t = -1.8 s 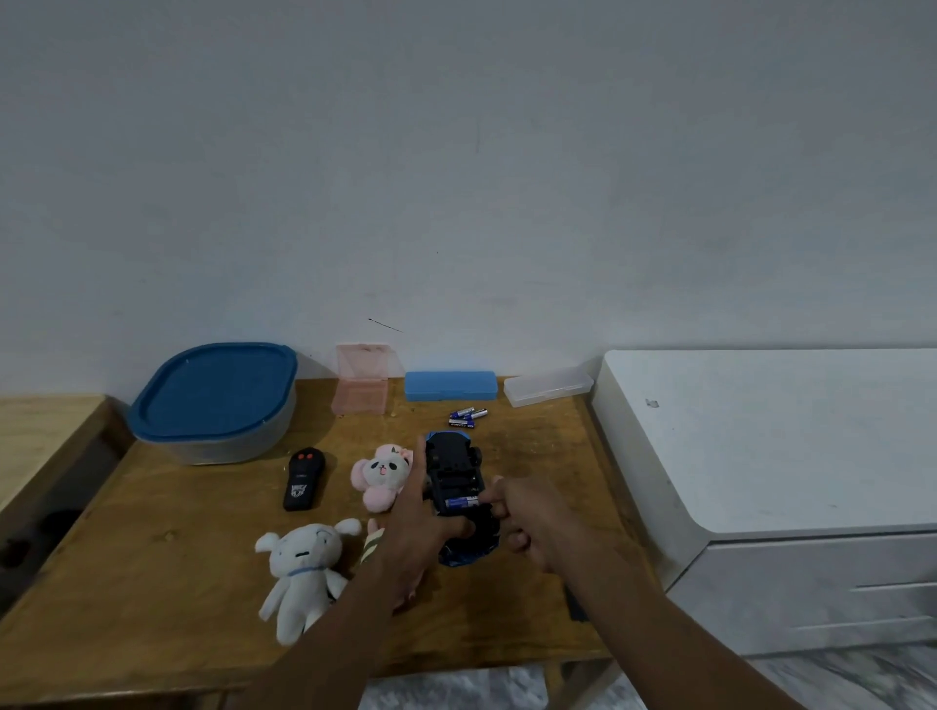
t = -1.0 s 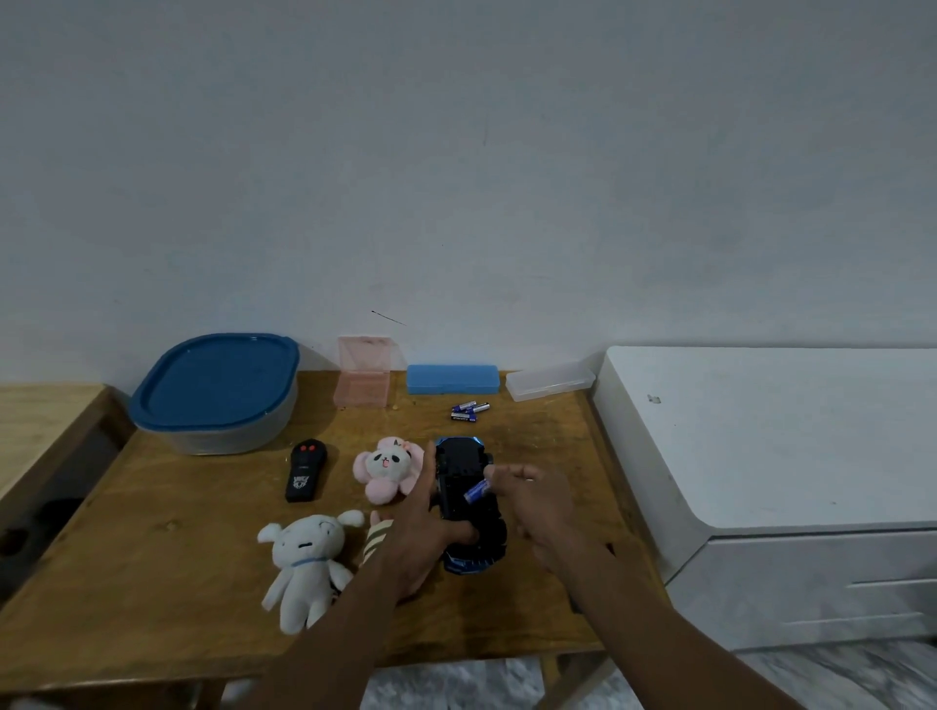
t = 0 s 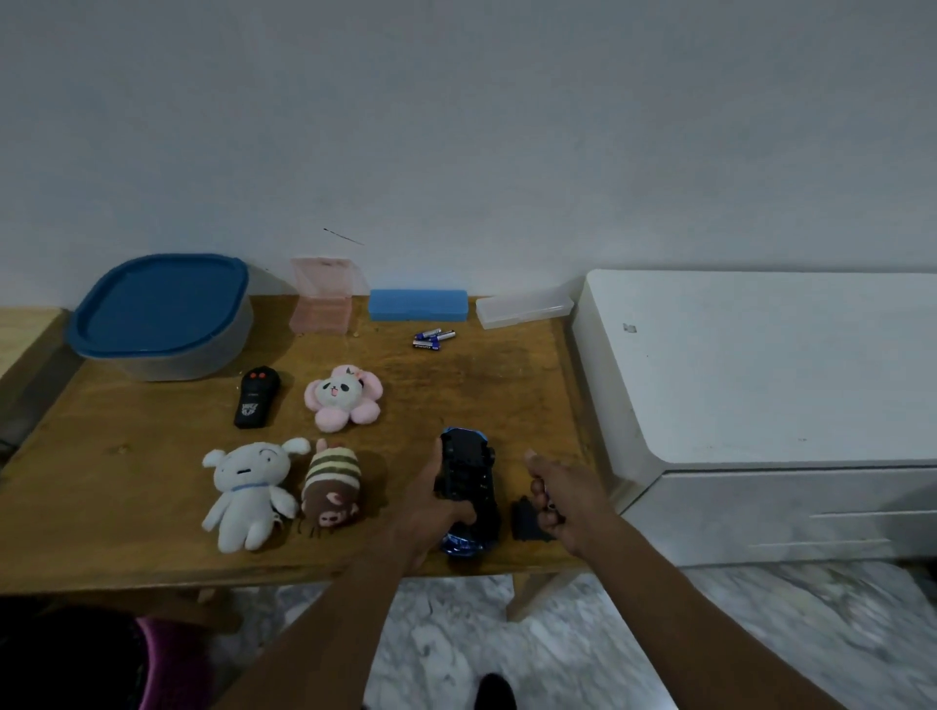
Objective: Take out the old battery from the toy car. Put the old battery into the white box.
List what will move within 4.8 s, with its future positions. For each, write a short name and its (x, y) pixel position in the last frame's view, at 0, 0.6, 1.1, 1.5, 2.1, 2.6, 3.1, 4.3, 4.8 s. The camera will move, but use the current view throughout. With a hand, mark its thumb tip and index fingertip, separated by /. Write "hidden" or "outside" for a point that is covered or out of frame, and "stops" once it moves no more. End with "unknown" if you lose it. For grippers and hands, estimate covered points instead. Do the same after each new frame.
old blue batteries: (545, 498) (536, 494) (554, 439) (566, 401) (582, 353) (569, 337) (559, 325) (563, 335) (563, 333)
left hand: (474, 527)/(447, 442) (461, 525)/(452, 460) (423, 499)/(420, 487) (432, 418)/(422, 386) (510, 352)/(502, 333) (506, 327)/(510, 301) (502, 321)/(508, 291) (522, 314)/(519, 314) (517, 327)/(516, 312)
right hand: (523, 454)/(535, 473) (512, 449)/(522, 464) (491, 466)/(509, 474) (519, 435)/(528, 445) (562, 344)/(565, 351) (555, 309)/(561, 292) (549, 317)/(561, 297) (551, 325)/(559, 311) (550, 324)/(559, 309)

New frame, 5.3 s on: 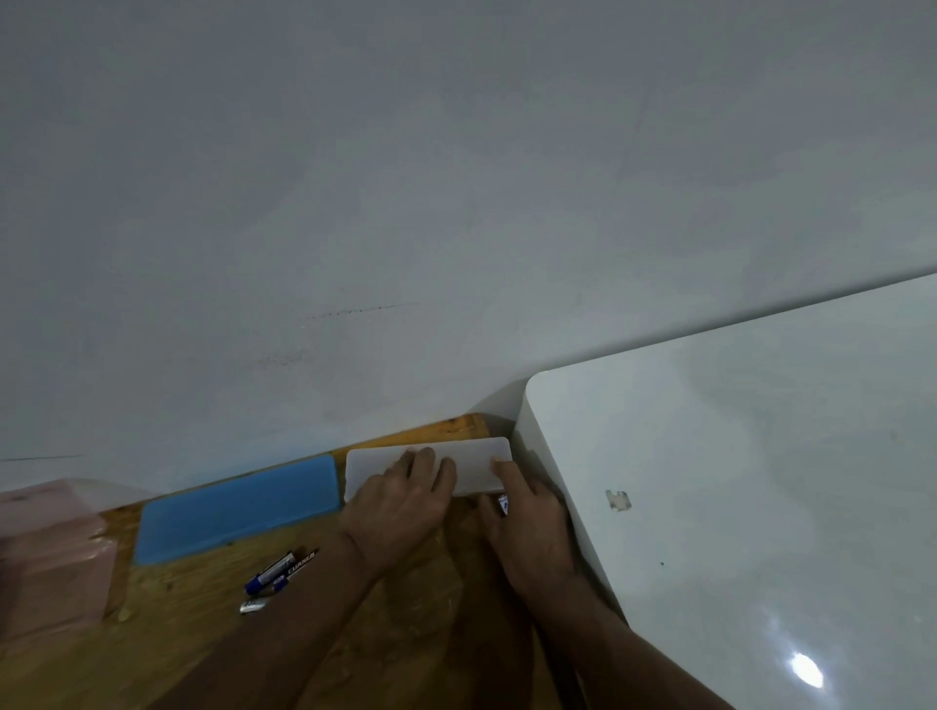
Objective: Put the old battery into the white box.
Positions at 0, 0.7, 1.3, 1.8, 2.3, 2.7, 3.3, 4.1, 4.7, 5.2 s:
old blue batteries: (504, 505) (500, 499) (499, 501) (505, 497) (509, 498) (508, 499) (452, 480) (438, 478) (428, 476) (428, 476)
translucent white box: (429, 468) (430, 468) (428, 467) (430, 466) (434, 471) (424, 470) (421, 470) (411, 474) (415, 474) (427, 475)
left hand: (397, 544)/(419, 482) (414, 558)/(423, 495) (402, 545)/(420, 481) (425, 509)/(435, 458) (419, 446)/(430, 433) (389, 417)/(400, 411) (372, 427)/(402, 404) (370, 424)/(402, 399) (372, 430)/(401, 402) (379, 467)/(386, 450)
right hand: (480, 491)/(490, 453) (472, 494)/(488, 453) (476, 487)/(489, 449) (484, 483)/(524, 428) (483, 485)/(496, 471) (491, 479)/(492, 473) (422, 488)/(438, 467) (401, 491)/(402, 467) (454, 455)/(457, 443) (469, 458)/(476, 453)

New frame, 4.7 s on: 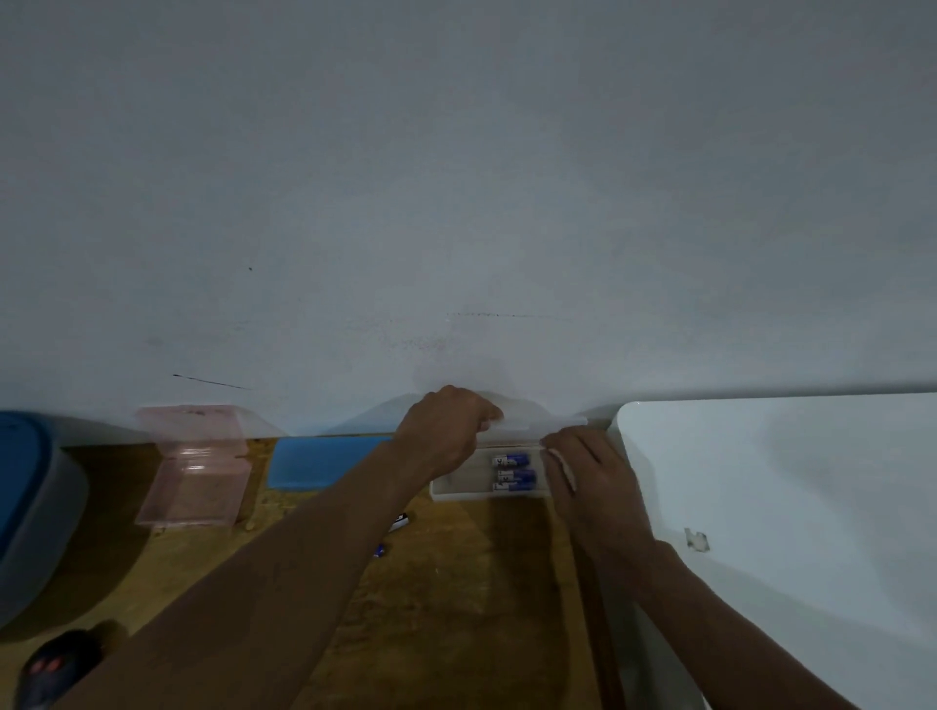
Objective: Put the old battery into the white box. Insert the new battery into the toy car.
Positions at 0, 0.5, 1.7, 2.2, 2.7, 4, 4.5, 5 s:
black and blue toy car: hidden hidden hidden outside outside outside (286, 613) (309, 561)
left hand: (468, 420)/(497, 401) (472, 454)/(478, 441) (444, 504)/(461, 461) (408, 632)/(419, 601) outside outside (287, 679)/(227, 556) (314, 614)/(261, 510)
right hand: (544, 458)/(546, 449) (555, 465)/(561, 462) (581, 478)/(579, 483) (491, 649)/(502, 609) outside (340, 709)/(357, 638) (378, 596)/(355, 526) (347, 567)/(340, 505)

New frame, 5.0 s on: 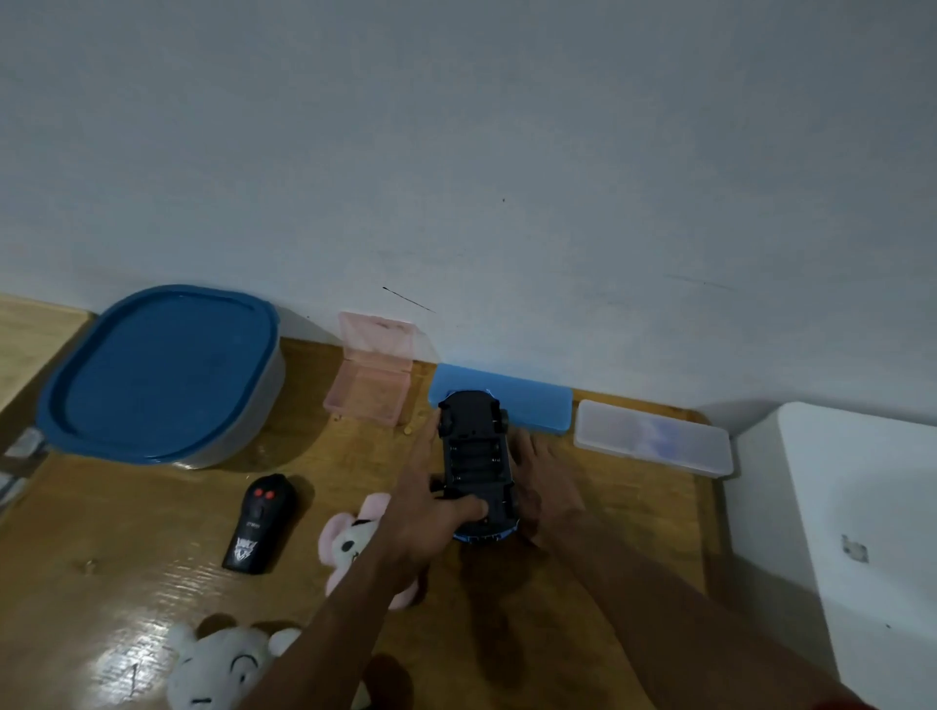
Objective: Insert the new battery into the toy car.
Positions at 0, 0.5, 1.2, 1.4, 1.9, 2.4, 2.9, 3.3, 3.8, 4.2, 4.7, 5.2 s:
black and blue toy car: (476, 464) (487, 472) (469, 518) (465, 551) outside outside outside outside outside outside outside outside
new blue and silver battery: hidden hidden (553, 526) (573, 577) outside outside outside outside outside outside outside outside
new blue and silver battery: hidden hidden (567, 584) (585, 627) outside outside outside outside outside hidden hidden hidden
left hand: (479, 507)/(453, 410) (489, 515)/(464, 411) (474, 575)/(439, 452) (465, 617)/(430, 484) outside/(437, 644) outside outside outside outside outside/(448, 659) outside/(484, 657) outside/(489, 659)
right hand: (494, 481)/(492, 428) (500, 479)/(506, 445) (553, 505)/(541, 527) (570, 564)/(567, 572) outside outside outside outside outside outside outside outside

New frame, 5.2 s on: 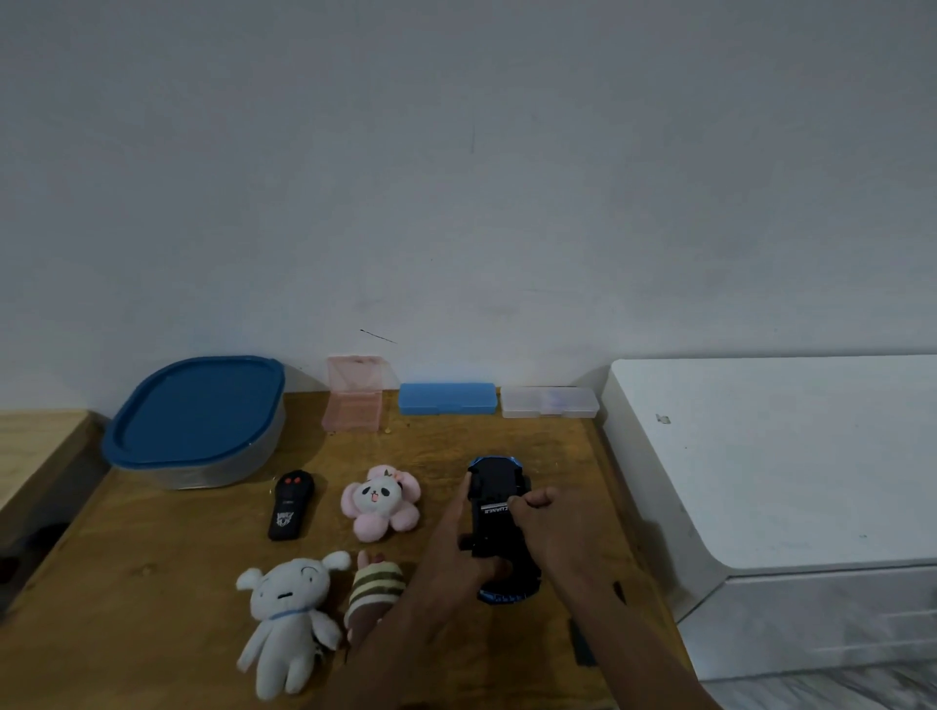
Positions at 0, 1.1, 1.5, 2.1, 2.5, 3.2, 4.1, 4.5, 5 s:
black and blue toy car: (499, 528) (467, 502) (472, 503) (488, 501) (486, 501) (484, 502) (487, 505) stops
new blue and silver battery: (495, 508) (466, 486) (467, 484) (485, 482) (477, 480) hidden hidden hidden (483, 491)
new blue and silver battery: hidden hidden (515, 481) (518, 486) (495, 486) hidden (480, 494) (483, 499) (488, 506)
new blue and silver battery: hidden hidden (537, 547) (571, 533) hidden hidden hidden hidden hidden
left hand: (503, 561)/(478, 471) (471, 537)/(451, 453) (478, 541)/(456, 452) (496, 540)/(479, 449) (494, 541)/(466, 449) (487, 537)/(464, 445) (490, 545)/(469, 451) (494, 551)/(469, 455) (488, 556)/(468, 460)
right hand: (513, 497)/(515, 504) (481, 483)/(484, 498) (514, 466)/(499, 486) (519, 456)/(530, 458) (484, 460)/(492, 462) (477, 484)/(467, 484) (488, 503)/(470, 488) (488, 506)/(472, 489) (513, 495)/(500, 462)

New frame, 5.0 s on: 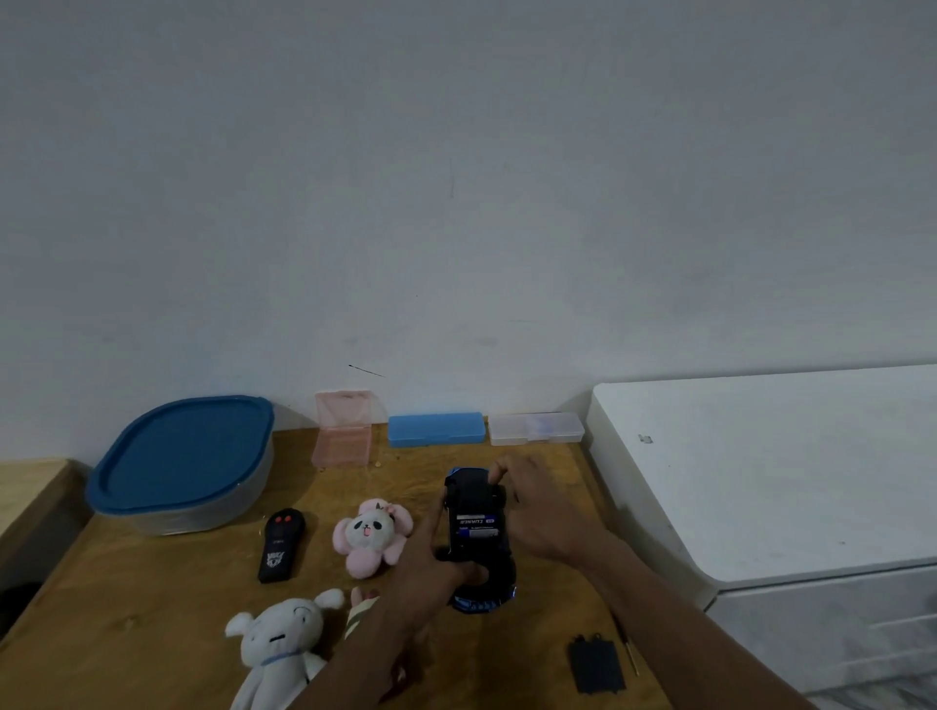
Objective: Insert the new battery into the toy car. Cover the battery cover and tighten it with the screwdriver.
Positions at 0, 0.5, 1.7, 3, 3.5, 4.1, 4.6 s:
black and blue toy car: (477, 537) (475, 528) (476, 521) (525, 593) (533, 625) (529, 630) (511, 591)
new blue and silver battery: (474, 518) (471, 510) (476, 503) (522, 577) (530, 606) (526, 613) (509, 574)
new blue and silver battery: (480, 533) (478, 523) (473, 515) (524, 591) (533, 621) (529, 628) (510, 588)
new blue and silver battery: hidden (496, 480) (478, 524) (525, 603) (536, 633) (531, 642) (510, 601)
black battery cover: (596, 665) (596, 665) (596, 665) (596, 665) (591, 659) (590, 660) (576, 579)
left hand: (482, 583)/(458, 488) (479, 569)/(459, 475) (488, 556)/(455, 471) (528, 643)/(510, 545) (542, 677)/(508, 571) (539, 682)/(499, 579) (514, 638)/(504, 538)
right hand: (504, 520)/(489, 488) (486, 495)/(489, 471) (484, 508)/(492, 514) (576, 596)/(568, 605) (593, 678)/(589, 631) (607, 659)/(605, 638) (594, 574)/(600, 569)

